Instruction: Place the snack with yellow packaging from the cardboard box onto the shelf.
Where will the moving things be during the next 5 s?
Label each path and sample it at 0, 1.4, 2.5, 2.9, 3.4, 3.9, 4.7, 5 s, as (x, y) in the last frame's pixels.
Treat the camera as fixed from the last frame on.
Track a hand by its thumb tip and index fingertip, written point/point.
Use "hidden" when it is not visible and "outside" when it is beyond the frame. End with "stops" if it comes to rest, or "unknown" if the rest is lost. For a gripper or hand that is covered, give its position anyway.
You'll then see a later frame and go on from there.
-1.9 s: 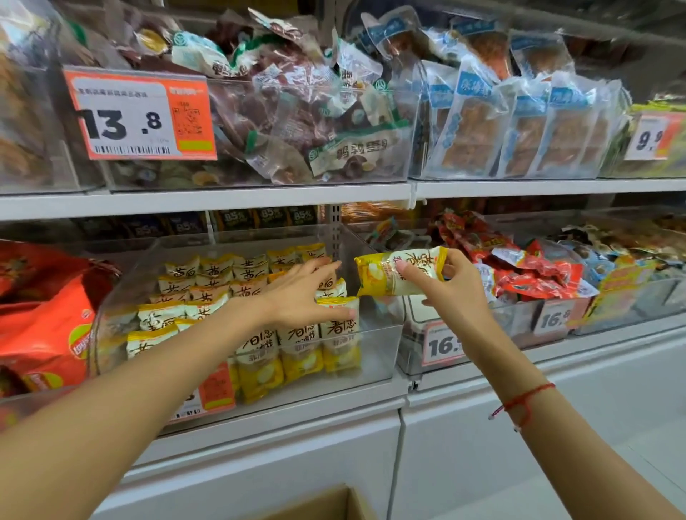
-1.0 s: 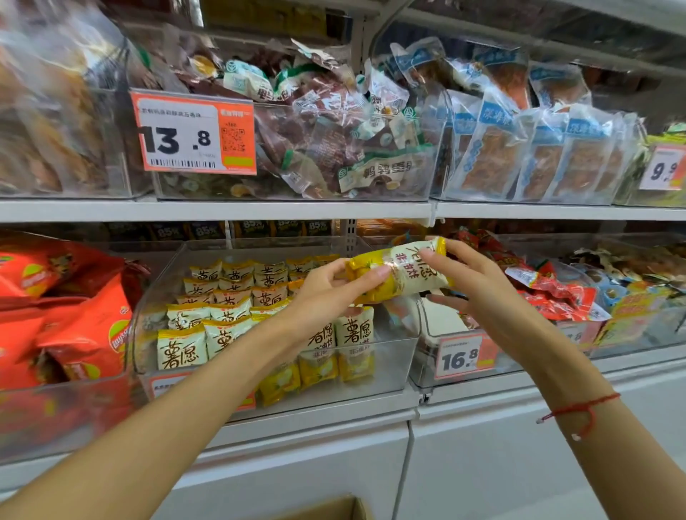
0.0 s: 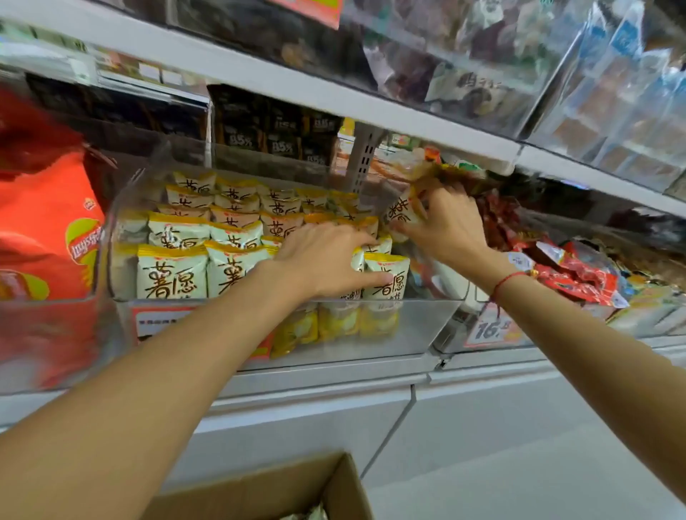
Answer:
yellow and white snack packet: (409, 206) (408, 252) hidden hidden hidden hidden hidden hidden
yellow and white snack packet: hidden hidden outside outside (296, 421) (504, 256) (419, 238) (411, 269)
left hand: (397, 275)/(381, 233) (273, 468)/(288, 428) outside outside (262, 415)/(280, 411) (363, 198)/(352, 193) (356, 221)/(324, 184) (356, 223)/(328, 184)
right hand: (390, 218)/(418, 192) (364, 436)/(350, 413) outside outside (274, 401)/(267, 412) (493, 263)/(493, 241) (402, 252)/(438, 228) (430, 259)/(427, 254)

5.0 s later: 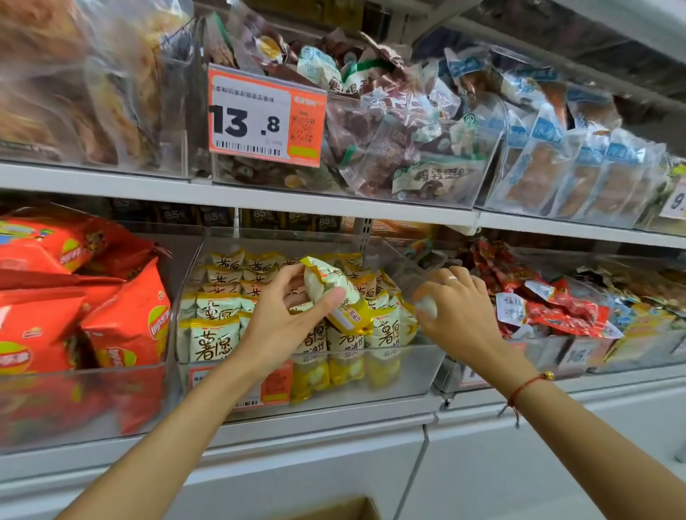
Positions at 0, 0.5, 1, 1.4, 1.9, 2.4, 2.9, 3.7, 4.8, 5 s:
yellow and white snack packet: (337, 295) (640, 278) (574, 287) (478, 297) (430, 325) (427, 328) (442, 358) (442, 358) hidden hidden
left hand: (343, 294)/(325, 262) (438, 306)/(429, 267) (388, 332)/(393, 301) (388, 330)/(396, 301) (388, 329)/(394, 304) (389, 330)/(395, 301) (386, 324)/(384, 290) (338, 320)/(345, 284) outside outside
right hand: (420, 308)/(417, 304) (456, 306)/(437, 300) (453, 304)/(469, 287) (406, 309)/(436, 273) (412, 337)/(399, 296) (407, 326)/(398, 289) (402, 319)/(392, 294) (378, 331)/(374, 291) outside outside

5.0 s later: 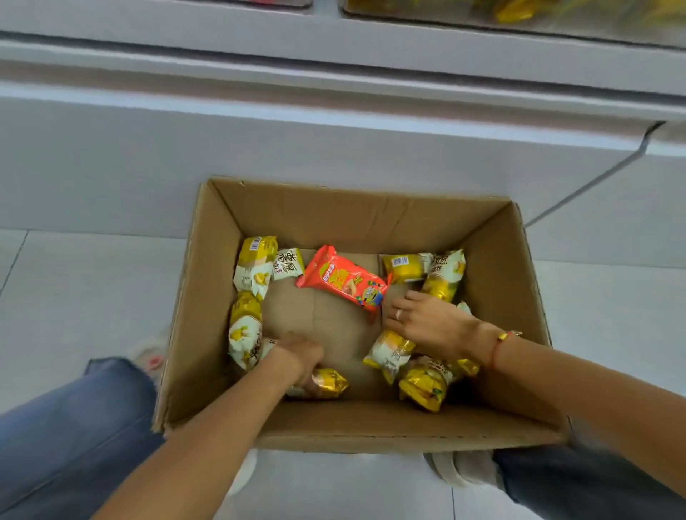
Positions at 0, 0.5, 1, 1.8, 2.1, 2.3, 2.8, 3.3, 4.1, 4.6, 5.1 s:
yellow and white snack packet: (316, 383) (372, 237) outside hidden hidden outside outside outside outside outside outside
yellow and white snack packet: (390, 352) (450, 205) hidden hidden hidden outside outside outside outside stops
left hand: (323, 391)/(310, 369) (354, 214)/(373, 220) unknown
right hand: (417, 347)/(395, 323) (489, 190)/(445, 205) outside unknown

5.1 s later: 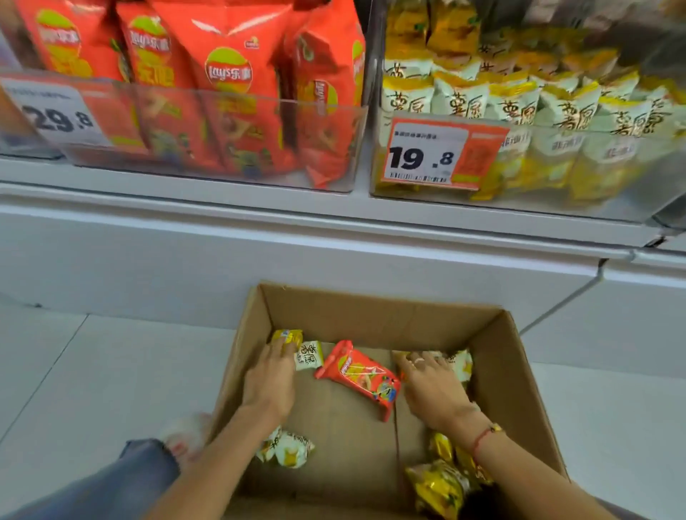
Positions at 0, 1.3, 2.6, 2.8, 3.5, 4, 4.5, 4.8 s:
yellow and white snack packet: (284, 345) (371, 274) outside outside (512, 11) (513, 13) (506, 16) (506, 16)
yellow and white snack packet: (416, 360) (517, 253) outside outside (563, 17) (558, 26) stops
left hand: (290, 367)/(294, 337) (383, 279)/(359, 247) outside outside (517, 25)/outside (526, 24)/outside (557, 30)/outside (479, 189)/(492, 156)
right hand: (418, 414)/(409, 386) (513, 293)/(520, 230) outside outside (546, 39)/outside (548, 47)/outside (587, 58)/(573, 19) (517, 242)/(494, 212)

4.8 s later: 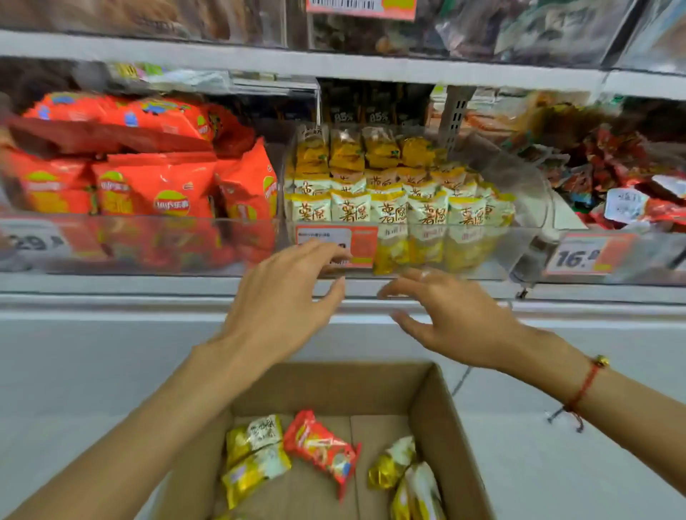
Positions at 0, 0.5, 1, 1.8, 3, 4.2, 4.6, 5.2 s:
yellow and white snack packet: (256, 474) (256, 474) (263, 460) (313, 291) (338, 156) (328, 153) (314, 170) (312, 163)
yellow and white snack packet: (392, 462) (373, 472) (380, 459) (370, 261) (456, 145) stops
left hand: (346, 275)/(354, 251) (262, 450)/(268, 432) (266, 479)/(255, 453) (309, 285)/(340, 280) (338, 146)/(337, 153) (337, 136)/(309, 131) (314, 177)/(314, 137) (248, 329)/(254, 313)
right hand: (389, 308)/(374, 286) (380, 461)/(366, 440) (378, 457)/(372, 448) (367, 337)/(368, 253) (434, 152)/(446, 133) (332, 150)/(325, 155) (321, 148)/(325, 163) (333, 359)/(324, 345)

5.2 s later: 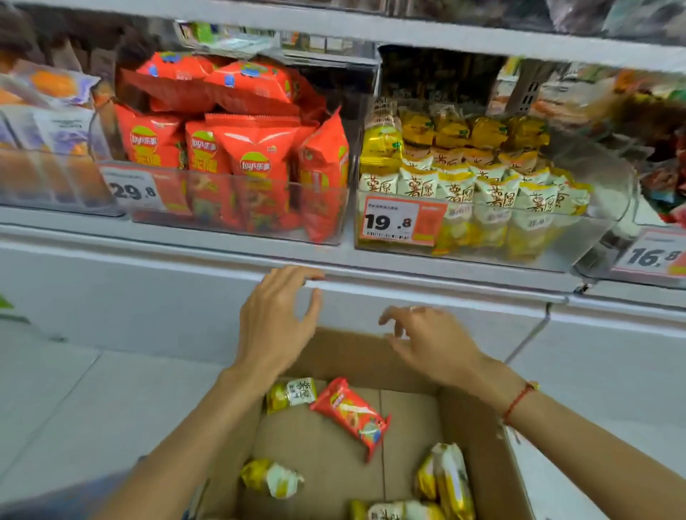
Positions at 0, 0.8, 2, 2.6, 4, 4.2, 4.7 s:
yellow and white snack packet: (292, 393) (296, 400) (391, 153) (438, 127) (431, 134) stops
yellow and white snack packet: (453, 480) (456, 481) (477, 208) (503, 121) (465, 145) stops
left hand: (314, 290)/(320, 275) (283, 420)/(283, 393) (416, 190)/(378, 170) (466, 137)/(415, 115) (429, 144)/(437, 100) (416, 158)/(432, 116) (370, 246)/(383, 236)
right hand: (387, 328)/(378, 314) (432, 490)/(418, 458) (479, 215)/(474, 174) (491, 120)/(523, 140) (461, 136)/(461, 112) (451, 147)/(450, 124) (440, 253)/(433, 231)

